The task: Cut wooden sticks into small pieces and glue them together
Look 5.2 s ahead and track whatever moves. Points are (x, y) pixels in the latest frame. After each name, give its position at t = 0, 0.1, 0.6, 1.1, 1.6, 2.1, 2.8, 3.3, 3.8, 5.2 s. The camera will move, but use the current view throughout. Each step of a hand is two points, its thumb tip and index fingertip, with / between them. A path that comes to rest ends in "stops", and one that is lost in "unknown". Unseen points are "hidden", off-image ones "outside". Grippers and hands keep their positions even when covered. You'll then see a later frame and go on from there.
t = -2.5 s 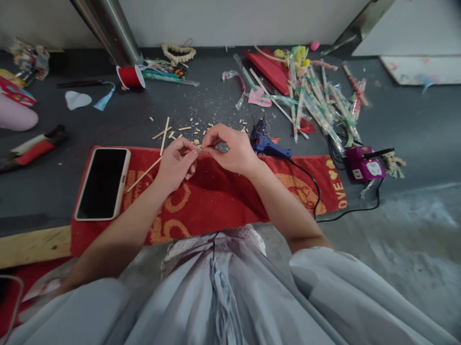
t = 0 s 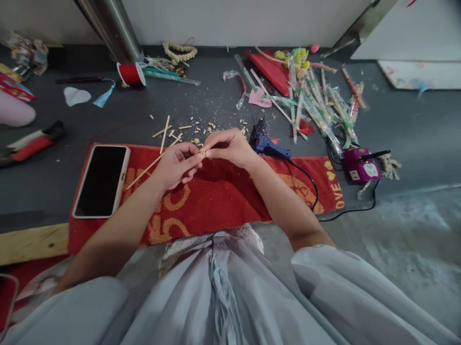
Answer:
small cluster of glued wooden stick pieces: (203, 152) (203, 151) (202, 149) (200, 145) (199, 147) (199, 148) (199, 144) stops
left hand: (210, 157)/(197, 157) (209, 155)/(196, 155) (204, 151)/(194, 149) (198, 149)/(199, 146) (196, 149)/(200, 148) (197, 150)/(198, 153) (199, 150)/(198, 146) (202, 144)/(196, 151) (201, 144)/(197, 151) (203, 150)/(198, 143)
right hand: (204, 157)/(201, 153) (204, 154)/(200, 151) (203, 154)/(196, 147) (199, 151)/(198, 145) (198, 151)/(197, 147) (198, 150)/(197, 148) (199, 148)/(197, 145) (198, 151)/(196, 143) (199, 153)/(198, 144) (202, 145)/(197, 144)

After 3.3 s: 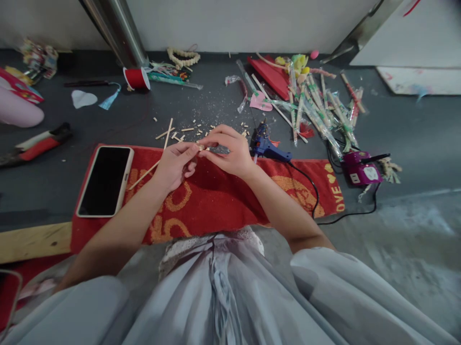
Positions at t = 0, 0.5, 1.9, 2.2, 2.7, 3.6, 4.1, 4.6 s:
left hand: (204, 146)/(198, 153) (204, 145)/(199, 153) (205, 152)/(200, 145) (202, 150)/(199, 144) (200, 148)/(198, 146) (204, 153)/(198, 152) stops

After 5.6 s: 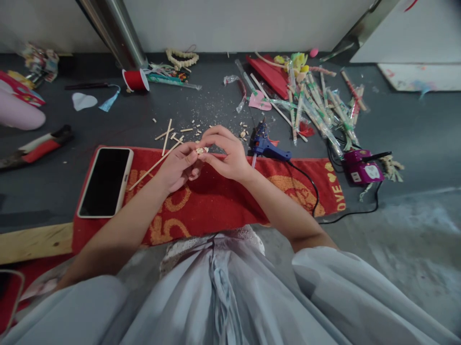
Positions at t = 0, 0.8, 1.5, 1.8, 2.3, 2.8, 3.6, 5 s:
left hand: (201, 155)/(198, 153) (199, 155)/(198, 155) (199, 152)/(199, 156) (201, 154)/(198, 159) (199, 154)/(195, 164) (201, 153)/(201, 156) (200, 152)/(196, 156) (199, 145)/(196, 156)
right hand: (198, 156)/(196, 148) (198, 158)/(195, 149) (196, 161)/(197, 150) (197, 158)/(196, 150) (195, 163)/(195, 150) (198, 157)/(197, 150) (198, 158)/(198, 147) (204, 148)/(200, 149)

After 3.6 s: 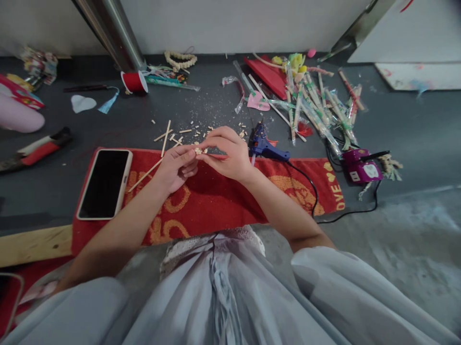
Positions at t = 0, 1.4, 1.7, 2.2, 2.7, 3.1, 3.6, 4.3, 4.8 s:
small cluster of glued wooden stick pieces: (198, 151) (198, 149) (198, 151) (186, 145) (189, 142) (196, 146) (199, 147) stops
left hand: (199, 153)/(195, 157) (198, 146)/(195, 157) (202, 146)/(197, 158) (190, 140)/(192, 151) (191, 137)/(190, 145) (201, 144)/(201, 148) (202, 147)/(201, 153) (204, 151)/(199, 154) (205, 153)/(198, 155)
right hand: (197, 159)/(197, 148) (203, 149)/(199, 150) (206, 148)/(203, 154) (220, 132)/(217, 138) (212, 146)/(213, 151) (206, 150)/(200, 140) (204, 149)/(201, 148) (202, 151)/(199, 149) (201, 152)/(200, 151)

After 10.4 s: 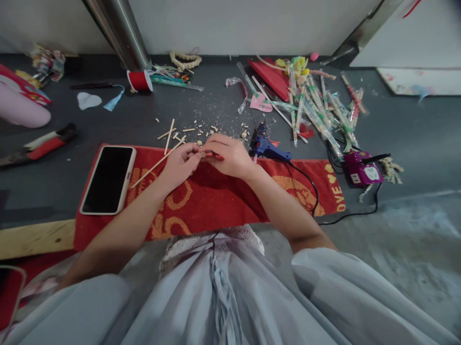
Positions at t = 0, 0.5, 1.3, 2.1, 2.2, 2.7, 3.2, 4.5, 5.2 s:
left hand: (202, 155)/(200, 156) (205, 155)/(202, 156) (204, 154)/(201, 154) (202, 153)/(201, 154) (202, 153)/(201, 155) (203, 153)/(200, 154) (183, 144)/(181, 147) (191, 151)/(190, 152) (197, 150)/(197, 147)
right hand: (203, 156)/(199, 154) (205, 153)/(202, 153) (202, 155)/(201, 152) (202, 155)/(205, 155) (203, 155)/(204, 155) (201, 154)/(204, 152) (214, 142)/(212, 146) (216, 139)/(215, 142) (219, 136)/(218, 139)

